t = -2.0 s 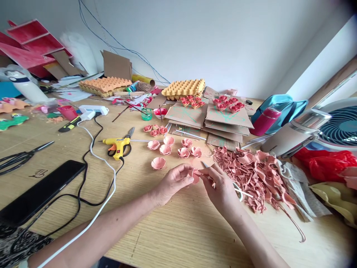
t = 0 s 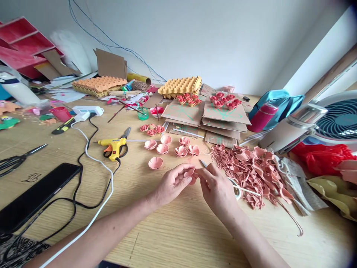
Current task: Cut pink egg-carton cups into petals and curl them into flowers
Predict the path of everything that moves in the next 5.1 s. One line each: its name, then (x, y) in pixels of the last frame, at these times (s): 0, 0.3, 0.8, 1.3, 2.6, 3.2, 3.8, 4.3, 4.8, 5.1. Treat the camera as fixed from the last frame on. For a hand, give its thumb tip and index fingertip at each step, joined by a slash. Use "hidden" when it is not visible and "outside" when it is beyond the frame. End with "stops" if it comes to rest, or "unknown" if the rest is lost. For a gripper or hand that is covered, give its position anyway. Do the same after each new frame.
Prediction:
thin white stick: (234, 186) (234, 186) (233, 184) (230, 185) (227, 182) (225, 182) stops
small pink petal cup: (192, 175) (192, 175) (192, 176) (191, 176) (192, 176) (191, 175) (169, 161) (155, 161) (156, 163) (156, 164)
left hand: (195, 177)/(196, 169) (196, 178)/(197, 170) (197, 180)/(197, 175) (197, 179)/(195, 175) (194, 178)/(196, 171) (191, 175)/(194, 170) (172, 154)/(174, 157) (157, 159)/(155, 162) (158, 162)/(155, 166) (157, 158)/(157, 160)

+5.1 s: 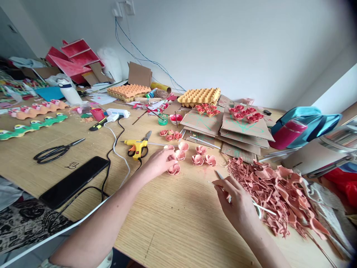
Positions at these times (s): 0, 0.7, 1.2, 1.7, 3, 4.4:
thin white stick: (244, 199) (244, 198) (244, 198) (244, 198) (234, 198) (241, 198)
small pink petal cup: (174, 168) (173, 167) (174, 168) (176, 168) (200, 191) (199, 179)
pink petal cup: (174, 170) (174, 170) (174, 171) (176, 170) (200, 193) (199, 182)
left hand: (176, 162)/(175, 165) (170, 165)/(170, 166) (170, 162)/(174, 162) (175, 160)/(177, 164) (204, 204)/(208, 194) (203, 186)/(205, 179)
right hand: (218, 187)/(214, 188) (218, 187)/(214, 188) (218, 187)/(214, 188) (218, 187)/(214, 189) (209, 190)/(208, 191) (217, 187)/(215, 191)

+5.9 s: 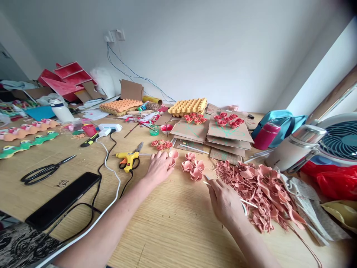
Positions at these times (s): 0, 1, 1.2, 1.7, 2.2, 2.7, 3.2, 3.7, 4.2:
thin white stick: (231, 196) (230, 190) (227, 186) (215, 176) (217, 172) (229, 183) (231, 186) stops
pink petal cup: (159, 158) (159, 158) (159, 158) (159, 158) (159, 158) hidden hidden hidden (160, 171)
pink petal cup: (173, 154) (173, 154) (173, 154) (173, 154) (173, 154) (173, 154) (173, 157) (174, 167) (173, 166)
pink petal cup: (171, 163) (184, 192) stops
left hand: (173, 167)/(171, 164) (185, 174)/(189, 168) (184, 172)/(190, 168) (181, 168)/(187, 169) (178, 167)/(185, 166) (172, 162)/(175, 149) (169, 160)/(174, 157) (170, 172)/(173, 168) (169, 170)/(170, 160)
right hand: (210, 186)/(208, 185) (206, 184)/(205, 180) (198, 182)/(199, 173) (192, 174)/(191, 164) (192, 173)/(192, 164) (209, 181)/(205, 181) (211, 184)/(206, 182) (210, 185)/(207, 184) (208, 185)/(205, 180)

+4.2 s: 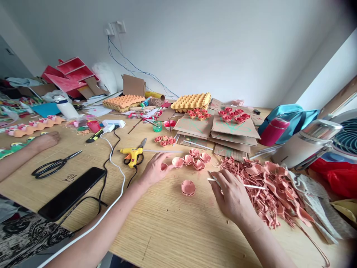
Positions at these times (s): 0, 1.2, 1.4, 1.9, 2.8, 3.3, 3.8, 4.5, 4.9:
thin white stick: (236, 184) (231, 188) (230, 188) (221, 187) (226, 186) (226, 186) (226, 187) (226, 196) (229, 198)
pink petal cup: (188, 188) (190, 189) (189, 188) (190, 188) (183, 177) (181, 175) stops
pink petal cup: (188, 187) (190, 187) (189, 186) (192, 187) (198, 179) (196, 178) (191, 184) (190, 189) (191, 188)
left hand: (173, 166)/(174, 155) (190, 185)/(189, 185) (194, 197)/(193, 185) (195, 197)/(199, 180) (183, 182)/(190, 172) (188, 179)/(192, 172) (198, 194)/(195, 182) (195, 199)/(195, 186) (196, 192)/(197, 186)
right hand: (212, 181)/(210, 176) (203, 186)/(203, 190) (204, 186)/(203, 187) (204, 189)/(197, 189) (210, 185)/(203, 184) (208, 188)/(200, 185) (205, 187)/(200, 180) (201, 188)/(196, 187) (202, 189)/(196, 188)

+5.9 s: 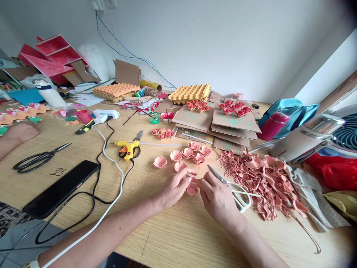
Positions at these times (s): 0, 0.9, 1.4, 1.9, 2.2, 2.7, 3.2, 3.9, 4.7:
right hand: (201, 185)/(197, 188) (203, 183)/(196, 180) stops

